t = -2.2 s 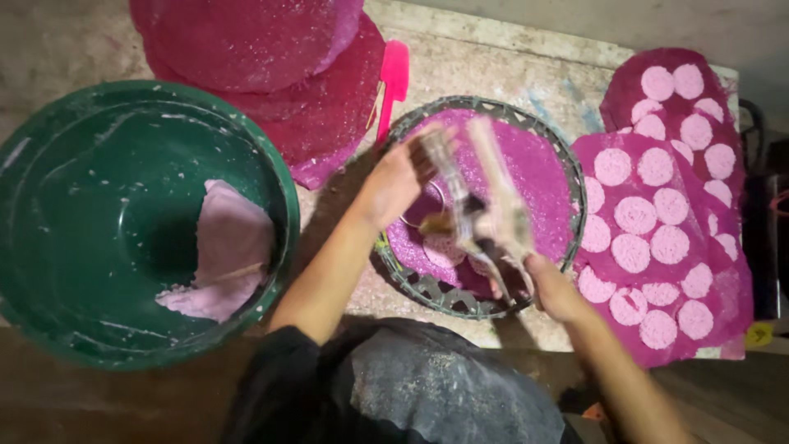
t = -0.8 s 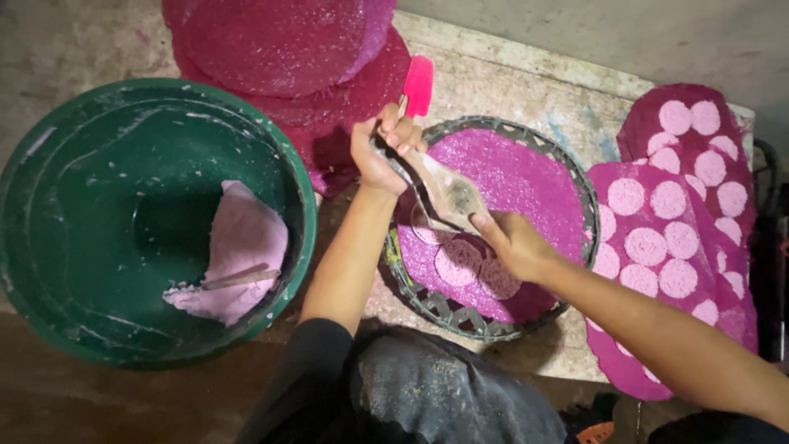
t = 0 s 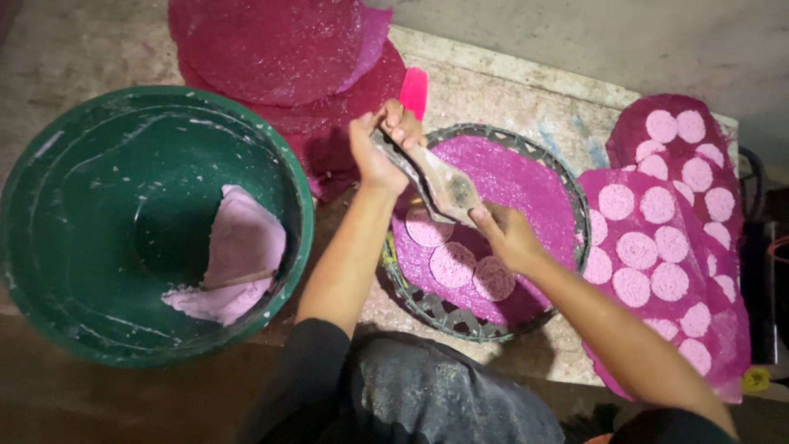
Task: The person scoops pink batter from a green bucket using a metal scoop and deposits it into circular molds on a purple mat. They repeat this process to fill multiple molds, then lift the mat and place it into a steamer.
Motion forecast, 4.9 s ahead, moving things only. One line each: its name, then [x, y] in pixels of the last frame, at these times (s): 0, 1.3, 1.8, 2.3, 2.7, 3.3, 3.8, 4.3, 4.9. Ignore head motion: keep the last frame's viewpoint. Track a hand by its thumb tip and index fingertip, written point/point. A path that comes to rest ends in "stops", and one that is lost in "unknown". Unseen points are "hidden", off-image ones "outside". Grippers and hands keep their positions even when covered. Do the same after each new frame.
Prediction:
wooden dough press with brass nozzle: [449, 192] [617, 281] [582, 295] [577, 271] [233, 137] [219, 105] [122, 241] [134, 264] [162, 152]
white ring mold: [429, 223] [419, 215] [435, 166] [475, 117] stops
left hand: [371, 116]/[390, 127] [412, 250]/[431, 186] [457, 198]/[458, 121] [526, 305]/[531, 179] outside/[28, 53] [86, 46]/[126, 54] [182, 256]/[207, 229] [112, 240]/[146, 221] [163, 197]/[188, 172]
right hand: [476, 209]/[477, 216] [627, 331]/[565, 302] [551, 326]/[536, 346] [608, 302]/[523, 326] [305, 151]/[348, 165] [253, 125]/[287, 110] [149, 261]/[149, 169] [180, 278]/[209, 252] [188, 116]/[135, 66]

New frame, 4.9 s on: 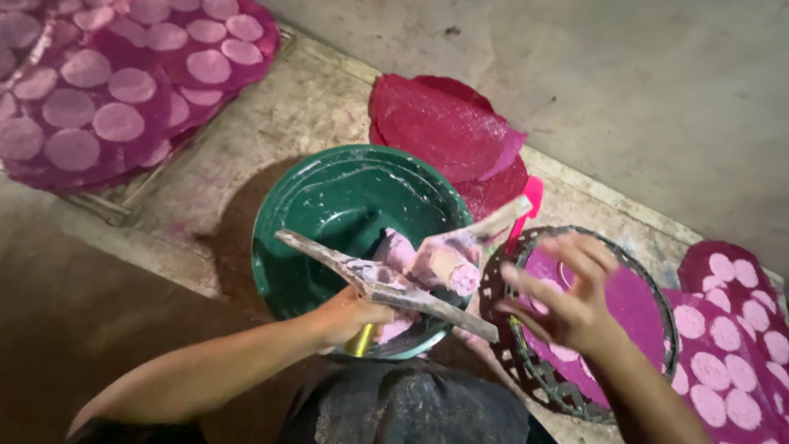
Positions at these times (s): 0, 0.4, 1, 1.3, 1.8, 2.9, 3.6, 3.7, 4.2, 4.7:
wooden dough press with brass nozzle: [394, 281] [396, 283] [314, 245] [289, 279] [292, 277] [332, 264] [324, 265] [297, 244] [332, 257] [324, 252]
flat scooping stick: outside outside outside [374, 307] [401, 332] [366, 283] [367, 295] [384, 271] [370, 286] [365, 278]
left hand: [390, 319]/[407, 300] [389, 322]/[406, 301] [330, 281]/[333, 262] [328, 284]/[295, 256] [331, 279]/[281, 248] [353, 281]/[354, 256] [341, 290]/[335, 254] [325, 272]/[322, 257] [349, 278]/[342, 252] [342, 273]/[338, 226]
right hand: [496, 296]/[502, 271] [508, 306]/[484, 301] [459, 288]/[446, 265] [405, 314]/[396, 300] [429, 353]/[417, 338] [405, 284]/[401, 270] [417, 306]/[410, 292] [460, 293]/[447, 278] [437, 296]/[417, 276] [434, 284]/[424, 269]

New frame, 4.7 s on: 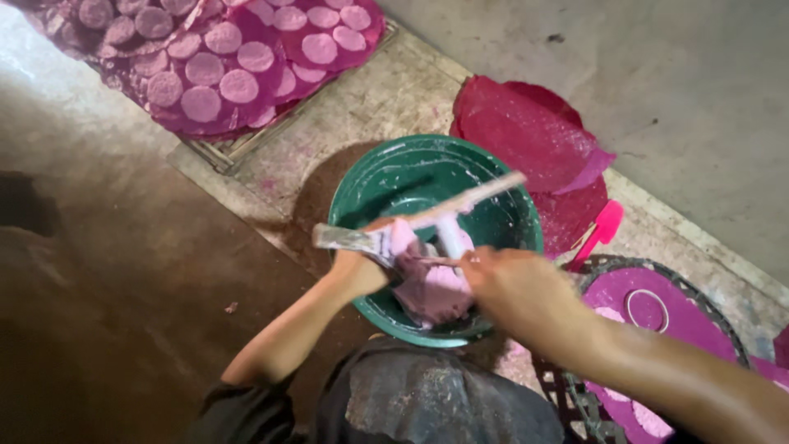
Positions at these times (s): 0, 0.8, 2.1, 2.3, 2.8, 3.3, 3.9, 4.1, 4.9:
wooden dough press with brass nozzle: [398, 238] [370, 196] [375, 204] [370, 213] [342, 165] [569, 366] outside outside outside
round woven tray with purple mat: [653, 352] [653, 352] [653, 352] [653, 352] [653, 352] [653, 352] [653, 352] [653, 352] [622, 342]
flat scooping stick: [434, 260] [445, 220] [509, 175] [493, 175] [431, 219] [426, 281] stops
left hand: [409, 258]/[413, 220] [391, 216]/[391, 209] [366, 242]/[388, 218] [368, 254]/[387, 224] [363, 205]/[367, 192] [521, 383]/[541, 362] outside outside [546, 350]/[532, 315]
right hand: [486, 279]/[480, 265] [497, 262]/[486, 232] [546, 214]/[541, 181] [539, 206]/[524, 170] [456, 259]/[447, 237] [722, 380]/[714, 293] outside outside outside

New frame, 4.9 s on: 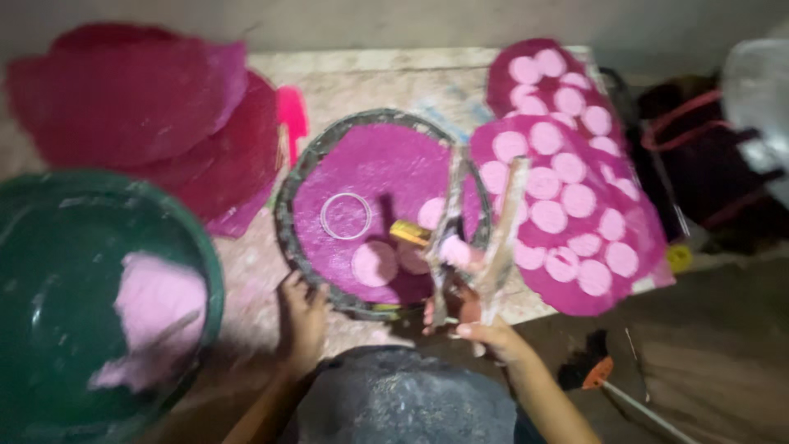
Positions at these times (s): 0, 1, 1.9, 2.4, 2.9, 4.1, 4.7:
wooden dough press with brass nozzle: [466, 253] [377, 264] [336, 218] [346, 197] [359, 199] [465, 210] [485, 212]
left hand: [323, 280]/[296, 263] [261, 211]/[312, 164] [225, 170]/[239, 174] [228, 143]/[252, 147] [242, 151]/[266, 152] [412, 267]/[409, 217] [434, 291]/[449, 264]
right hand: [461, 331]/[440, 275] [442, 276]/[408, 309] [379, 219]/[406, 263] [381, 204]/[405, 230] [395, 205]/[412, 240] [466, 251]/[445, 283] [469, 288]/[480, 314]

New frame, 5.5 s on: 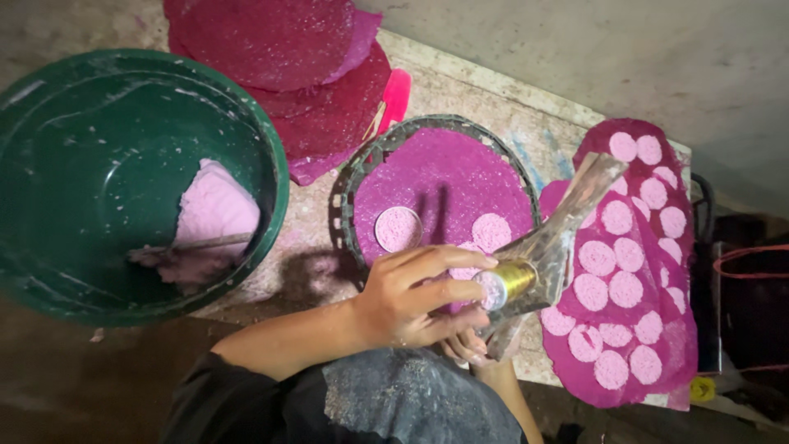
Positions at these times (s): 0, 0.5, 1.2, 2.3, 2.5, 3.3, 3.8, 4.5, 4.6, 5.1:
left hand: [485, 318]/[480, 291] [453, 273]/[452, 274] [486, 306]/[484, 287] [449, 264]/[453, 252] [494, 328]/[498, 290] [447, 214]/[433, 203] [502, 323]/[498, 304] [470, 284]/[483, 240] [485, 317]/[500, 267] [495, 331]/[497, 314]
right hand: [518, 298]/[490, 326] [525, 300]/[484, 315] [527, 295]/[485, 313] [509, 335]/[508, 339] [507, 327]/[503, 336] [515, 323]/[497, 327] [507, 332]/[505, 367] [518, 317]/[497, 337] [515, 309]/[496, 344] [509, 316]/[505, 350]

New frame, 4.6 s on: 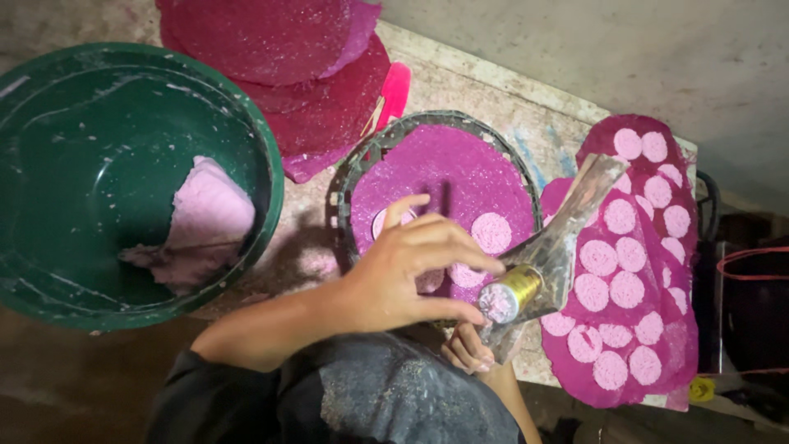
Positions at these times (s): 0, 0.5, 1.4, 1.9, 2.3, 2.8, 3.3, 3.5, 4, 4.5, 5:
wooden dough press with brass nozzle: [541, 269] [539, 269] [543, 274] [541, 274] [541, 274] [541, 274] [565, 271] [567, 278] [558, 269] [552, 263] [546, 263]
white ring mold: [394, 227] [394, 227] [394, 227] [394, 227] [394, 227] [394, 227] [394, 227] [397, 233] [411, 182] [389, 193] [394, 227]
left hand: [474, 319]/[490, 268] [485, 332]/[487, 316] [488, 323]/[494, 300] [483, 316]/[498, 318] [491, 340]/[487, 331] [467, 340]/[451, 331] [400, 223]/[401, 147] [395, 260]/[410, 186] [400, 191]/[398, 142] [353, 229]/[344, 222] [390, 258]/[393, 250]
right hand: [510, 308]/[490, 343] [503, 314]/[498, 349] [511, 324]/[506, 367] [495, 313]/[495, 350] [512, 298]/[482, 312] [523, 302]/[489, 314] [531, 312]/[499, 319] [546, 320]/[505, 324] [544, 308]/[497, 313] [559, 304]/[495, 306] [569, 303]/[487, 302]

